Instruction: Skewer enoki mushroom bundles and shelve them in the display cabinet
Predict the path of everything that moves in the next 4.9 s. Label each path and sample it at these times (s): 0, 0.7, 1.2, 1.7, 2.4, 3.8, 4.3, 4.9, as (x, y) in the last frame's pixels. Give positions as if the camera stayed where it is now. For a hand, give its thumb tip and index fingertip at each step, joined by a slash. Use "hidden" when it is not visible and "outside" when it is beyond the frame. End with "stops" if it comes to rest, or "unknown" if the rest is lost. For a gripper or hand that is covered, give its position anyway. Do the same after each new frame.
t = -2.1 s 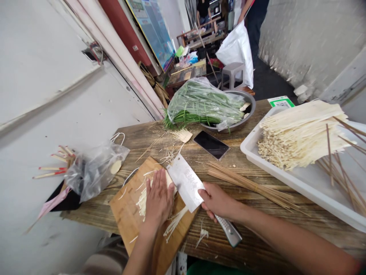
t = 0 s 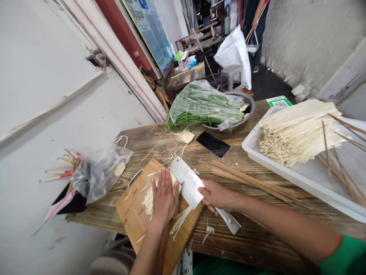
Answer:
steel cleaver: (194, 190) (186, 197) (159, 209) (143, 223) (138, 239) (167, 219) (189, 209) (187, 208)
flat bundle of enoki mushrooms: (160, 192) (154, 197) (144, 211) (139, 215) (126, 228) (140, 219) (154, 210) (152, 208)
left hand: (176, 184)/(170, 169) (172, 185)/(165, 171) (149, 195)/(147, 179) (136, 204)/(130, 186) (129, 214)/(119, 194) (156, 204)/(144, 186) (177, 193)/(164, 178) (176, 192)/(161, 179)
right hand: (196, 190)/(197, 191) (184, 197)/(184, 202) (161, 227)/(164, 220) (145, 240)/(153, 229) (138, 245)/(143, 239) (167, 224)/(167, 227) (189, 213)/(193, 214) (186, 210)/(188, 212)

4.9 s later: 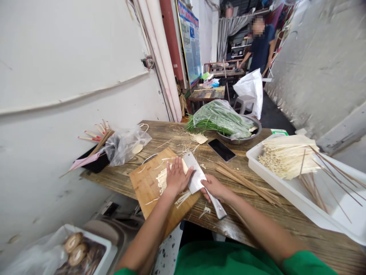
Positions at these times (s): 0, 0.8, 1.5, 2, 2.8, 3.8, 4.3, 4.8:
steel cleaver: (200, 180) (172, 182) (192, 178) (203, 176) (204, 175) (200, 174) stops
flat bundle of enoki mushrooms: (172, 175) (160, 177) (169, 177) (174, 181) (175, 176) (174, 180) (174, 180) (173, 177)
left hand: (193, 168)/(181, 159) (169, 165)/(163, 154) (181, 166)/(179, 158) (186, 165)/(187, 167) (180, 162)/(188, 167) (191, 164)/(188, 171) (190, 160)/(184, 168) (184, 158)/(188, 159)
right hand: (199, 181)/(200, 182) (176, 182)/(174, 185) (191, 182)/(190, 181) (196, 180)/(195, 179) stops

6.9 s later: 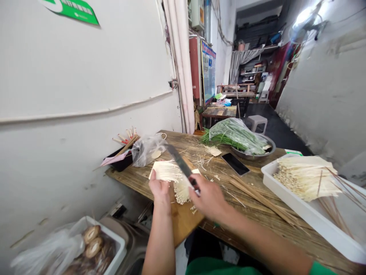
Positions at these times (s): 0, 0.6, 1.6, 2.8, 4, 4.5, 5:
steel cleaver: (183, 167) (224, 176) stops
flat bundle of enoki mushrooms: (168, 171) (173, 187) (210, 207) (234, 217) (240, 219) (243, 226) (245, 228)
thin bamboo skewer: hidden hidden hidden (310, 225) (335, 242) (330, 251) (333, 255)
left hand: (158, 167)/(168, 158) (160, 180)/(168, 166) (198, 196)/(205, 181) (232, 201)/(237, 196) (243, 207)/(240, 201) (249, 214)/(245, 209) (253, 217)/(248, 213)
right hand: (191, 188)/(190, 180) (224, 188)/(227, 184) (293, 211)/(292, 215) (318, 233)/(308, 230) (361, 266)/(334, 244) (323, 253)/(301, 238) (325, 258)/(302, 241)

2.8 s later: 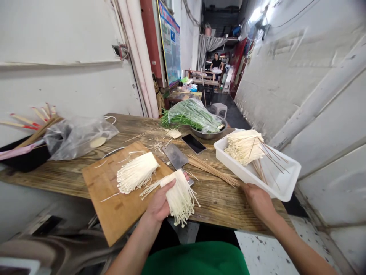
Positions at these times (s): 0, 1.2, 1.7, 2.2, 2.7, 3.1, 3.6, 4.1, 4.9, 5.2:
flat bundle of enoki mushrooms: (179, 196) (183, 197) (183, 202) (184, 204) (186, 204) (187, 205) (188, 206) (190, 207) (193, 210) (194, 211)
thin bamboo skewer: (243, 186) (253, 193) (246, 201) (247, 204) (248, 204) (249, 205) (249, 206) (247, 205) stops
left hand: (178, 181)/(185, 175) (186, 183)/(185, 179) (189, 189)/(188, 185) (191, 190)/(190, 188) (194, 191)/(192, 188) (196, 193)/(195, 188) (197, 195)/(196, 190) (200, 194)/(200, 191) (202, 198)/(201, 189) (204, 198)/(203, 191)
right hand: (247, 190)/(242, 190) (265, 206)/(253, 195) (241, 205)/(228, 198) (241, 208)/(228, 200) (244, 209)/(231, 201) (246, 210)/(232, 201) (244, 208)/(233, 203) (239, 205)/(228, 204) (235, 202)/(223, 199) (235, 203)/(222, 199)

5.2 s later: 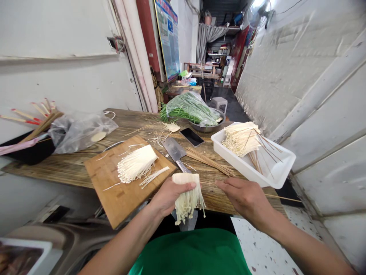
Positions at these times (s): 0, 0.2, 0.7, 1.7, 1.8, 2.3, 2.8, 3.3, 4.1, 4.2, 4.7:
flat bundle of enoki mushrooms: (188, 196) (189, 196) (189, 196) (191, 197) (191, 197) (191, 198) (192, 201) (193, 202) stops
left hand: (197, 184)/(197, 178) (198, 185)/(198, 179) (197, 184)/(199, 178) (199, 185)/(201, 178) (200, 185)/(201, 178) (199, 186)/(201, 178) (200, 188)/(202, 178) (201, 189)/(203, 180) stops

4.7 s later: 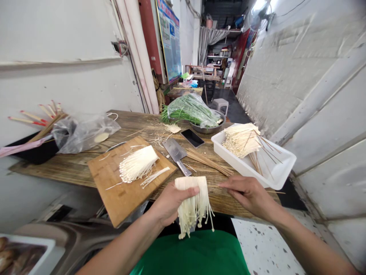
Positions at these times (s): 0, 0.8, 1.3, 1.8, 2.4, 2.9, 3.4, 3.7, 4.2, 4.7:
flat bundle of enoki mushrooms: (193, 202) (197, 202) (198, 203) (198, 202) (198, 204) (201, 206) (202, 205) (197, 202) (197, 204) (198, 198)
left hand: (201, 189)/(204, 181) (204, 189)/(206, 184) (206, 189)/(208, 185) (203, 189)/(207, 185) (203, 190)/(207, 184) (206, 193)/(208, 191) (208, 191)/(210, 190) (203, 187)/(206, 185) (204, 192)/(206, 188) (201, 188)/(206, 184)
right hand: (228, 189)/(215, 187) (227, 188)/(214, 187) (222, 190)/(208, 190) (225, 190)/(211, 193) (226, 191)/(211, 196) (224, 192)/(210, 194) (218, 191)/(208, 192) (221, 190)/(212, 189) (224, 194)/(213, 194) (225, 191)/(215, 191)

